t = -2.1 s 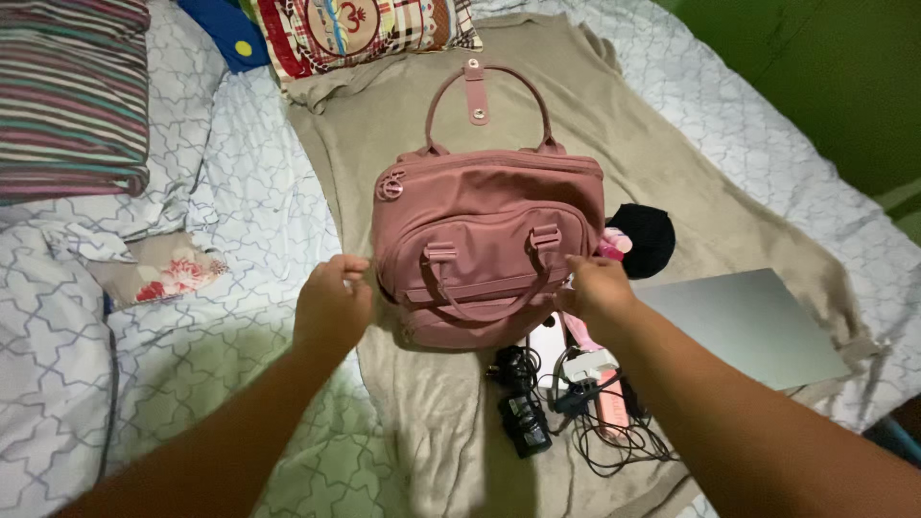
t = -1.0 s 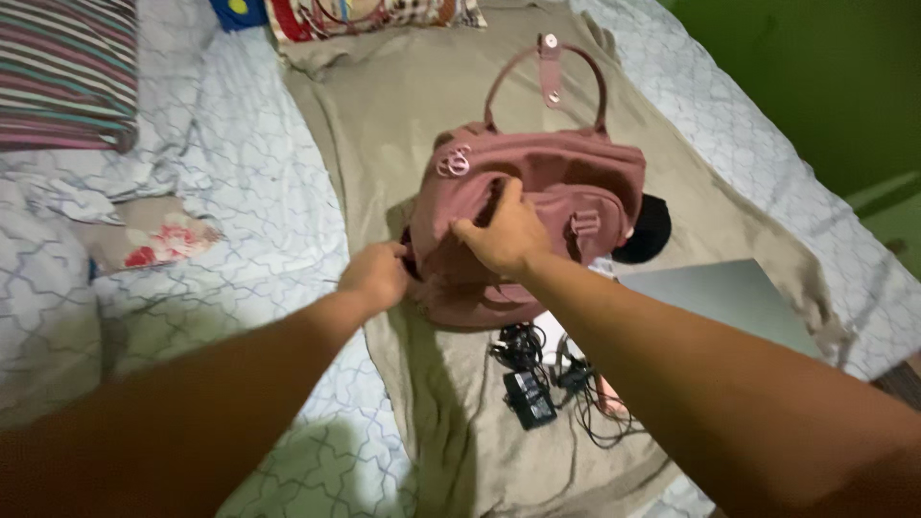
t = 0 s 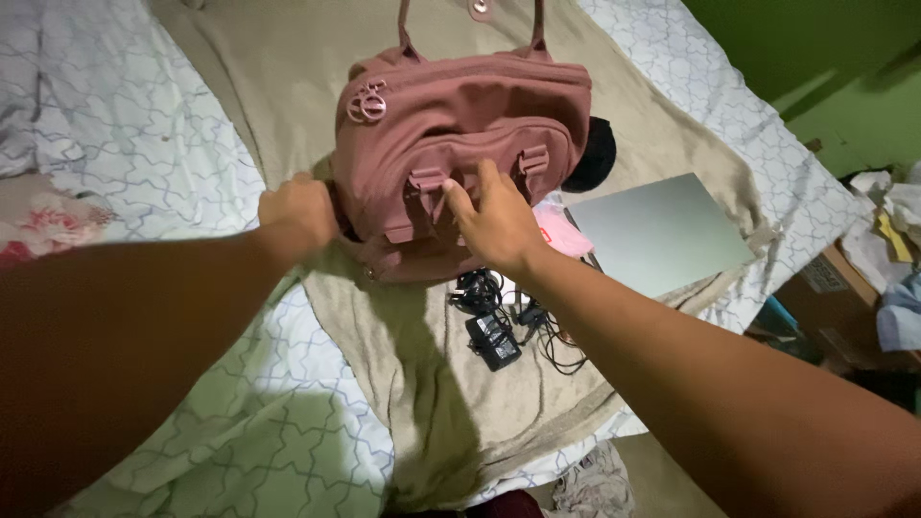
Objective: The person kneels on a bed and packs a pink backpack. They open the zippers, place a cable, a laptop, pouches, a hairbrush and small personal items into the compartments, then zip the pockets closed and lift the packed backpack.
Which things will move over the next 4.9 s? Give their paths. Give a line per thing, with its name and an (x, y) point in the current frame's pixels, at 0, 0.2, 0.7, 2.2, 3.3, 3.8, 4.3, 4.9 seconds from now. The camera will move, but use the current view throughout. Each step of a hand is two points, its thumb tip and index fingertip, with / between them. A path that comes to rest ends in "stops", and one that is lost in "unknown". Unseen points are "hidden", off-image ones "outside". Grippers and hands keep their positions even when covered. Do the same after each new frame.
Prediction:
pink backpack: (458, 165) (460, 170) (471, 176) (477, 184) (407, 146) (403, 159) (408, 155) (407, 176)
small clear bottle with pink cap: hidden (340, 210) (325, 230) (562, 250) (524, 224) (505, 229) (513, 229) (515, 232)
left hand: (332, 221)/(318, 206) (341, 231)/(330, 202) (316, 240)/(296, 211) (445, 135)/(433, 68) (352, 72)/(329, 33) (351, 80)/(331, 41) (358, 81)/(333, 42) (339, 141)/(280, 53)
right hand: (446, 187)/(470, 179) (444, 189)/(463, 177) (449, 204)/(456, 178) (560, 238)/(577, 224) (540, 216)/(546, 218) (529, 224)/(529, 220) (545, 219)/(545, 220) (545, 242)/(545, 238)

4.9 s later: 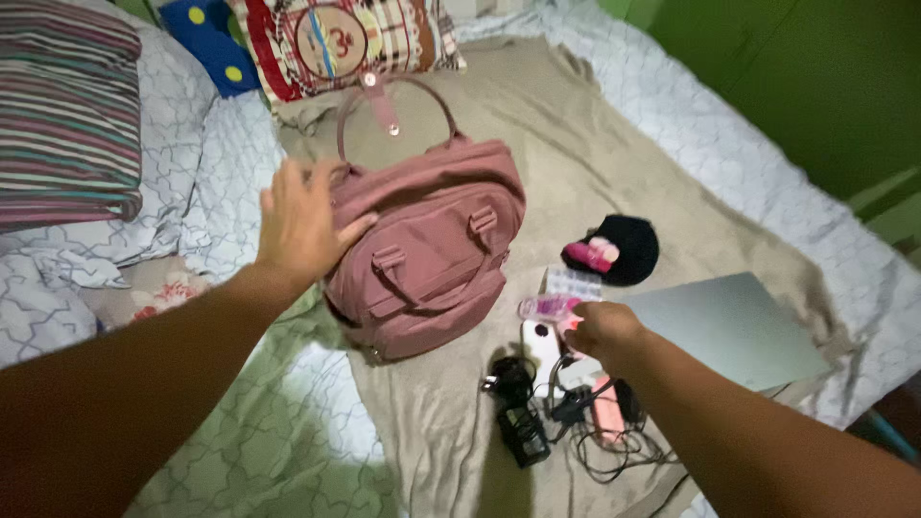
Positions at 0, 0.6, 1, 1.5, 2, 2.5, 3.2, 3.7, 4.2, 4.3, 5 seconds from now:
pink backpack: (424, 248) (417, 245) (411, 242) (419, 241) (413, 250) (420, 243) (427, 268) (429, 259) stops
left hand: (372, 221)/(334, 164) (342, 227)/(355, 286) (340, 225)/(373, 295) (420, 295)/(407, 305) (398, 285)/(398, 287) (369, 266)/(367, 256) (360, 320)/(369, 296) (365, 288)/(365, 278) (368, 282)/(366, 274) (366, 283)/(364, 275) (361, 284)/(361, 275)
right hand: (575, 314)/(579, 311) (508, 306)/(504, 308) (481, 301)/(476, 305) (502, 304)/(497, 306) (509, 300)/(503, 304) (472, 309)/(466, 308) (434, 322)/(432, 325) (405, 320)/(408, 316) (359, 304)/(384, 305) (362, 301)/(385, 302) (370, 285)/(375, 300)

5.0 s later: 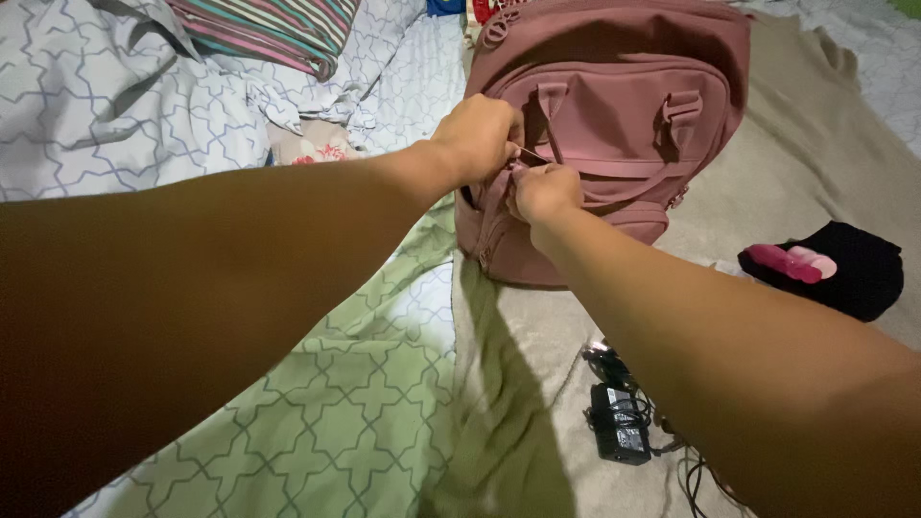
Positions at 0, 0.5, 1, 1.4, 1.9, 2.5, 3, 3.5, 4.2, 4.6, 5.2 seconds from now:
pink backpack: (597, 144) (596, 144) (598, 146) (599, 148) (593, 149) (589, 153) (593, 150) (589, 165) (589, 182) (590, 183) (580, 183)
left hand: (510, 151)/(513, 144) (517, 153)/(513, 144) (515, 153)/(511, 146) (514, 154)/(512, 148) (512, 153)/(508, 147) (510, 160)/(507, 154) (528, 184)/(521, 165) (623, 124)/(614, 76) (621, 36)/(604, 37) (609, 45)/outside (603, 48)/(609, 4)
right hand: (517, 165)/(516, 181) (549, 174)/(551, 192) (579, 181)/(582, 194) (609, 188)/(612, 196) (656, 188)/(657, 201) (665, 191)/(646, 204) (692, 155)/(666, 161) (717, 80)/(706, 86) (702, 23)/(679, 32) (686, 14)/(673, 19) (678, 27)/(671, 25)

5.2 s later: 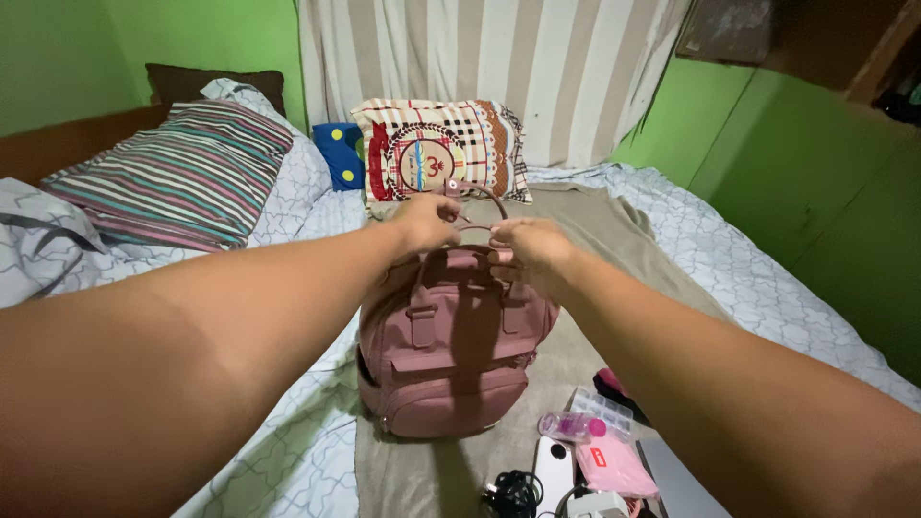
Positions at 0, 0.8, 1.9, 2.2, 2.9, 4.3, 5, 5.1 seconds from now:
left hand: (456, 242)/(458, 212) (470, 252)/(472, 240) (492, 249)/(484, 223) (491, 252)/(482, 218) (487, 242)/(481, 225) (493, 246)/(475, 224) (487, 247)/(483, 240) (487, 245)/(481, 241)

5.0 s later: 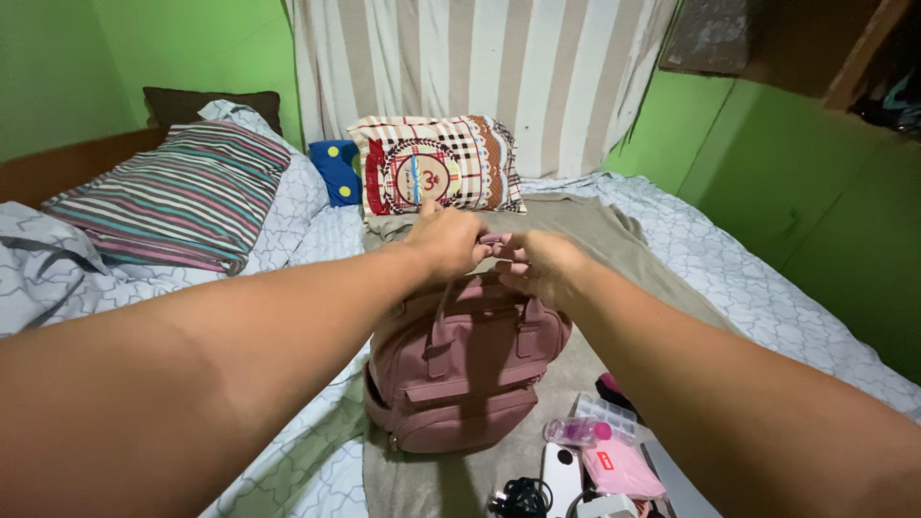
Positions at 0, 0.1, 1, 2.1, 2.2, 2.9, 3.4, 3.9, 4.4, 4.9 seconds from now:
left hand: (487, 255)/(482, 248) (487, 254)/(481, 249) (490, 250)/(486, 238) (493, 270)/(491, 239) (493, 271)/(490, 240) (489, 256)/(497, 242) (492, 271)/(499, 246) (496, 268)/(491, 249) (491, 274)/(494, 255) (486, 264)/(496, 239)
right hand: (510, 242)/(498, 241) (508, 241)/(499, 241) (496, 253)/(492, 253) (498, 262)/(498, 259) (499, 266)/(505, 258) (512, 265)/(519, 257) (511, 263)/(516, 251) (504, 266)/(516, 256) (502, 268)/(517, 259) (502, 276)/(516, 262)

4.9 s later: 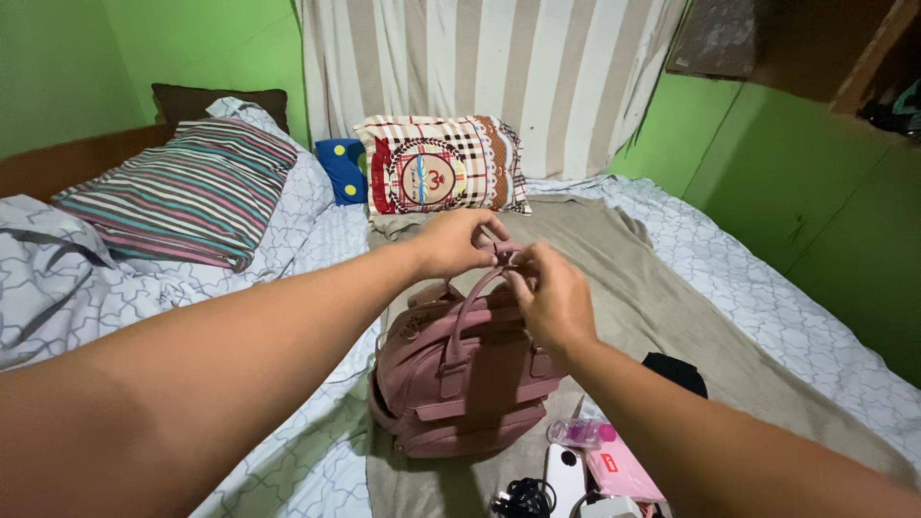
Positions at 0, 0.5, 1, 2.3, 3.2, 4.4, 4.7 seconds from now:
pink backpack: (466, 366) (464, 366) (466, 363) (476, 364) (474, 356) (472, 330) (468, 331)
left hand: (491, 264)/(501, 239) (490, 254)/(499, 234) (495, 254)/(494, 240) (498, 260)/(503, 248) (478, 349)/(456, 331) (425, 376)/(436, 336) (424, 351)/(418, 339)
right hand: (508, 275)/(522, 262) (519, 268)/(531, 260) (518, 259)/(529, 255) (509, 258)/(520, 252) (506, 253)/(524, 253) (506, 371)/(505, 362) (491, 385)/(492, 344)

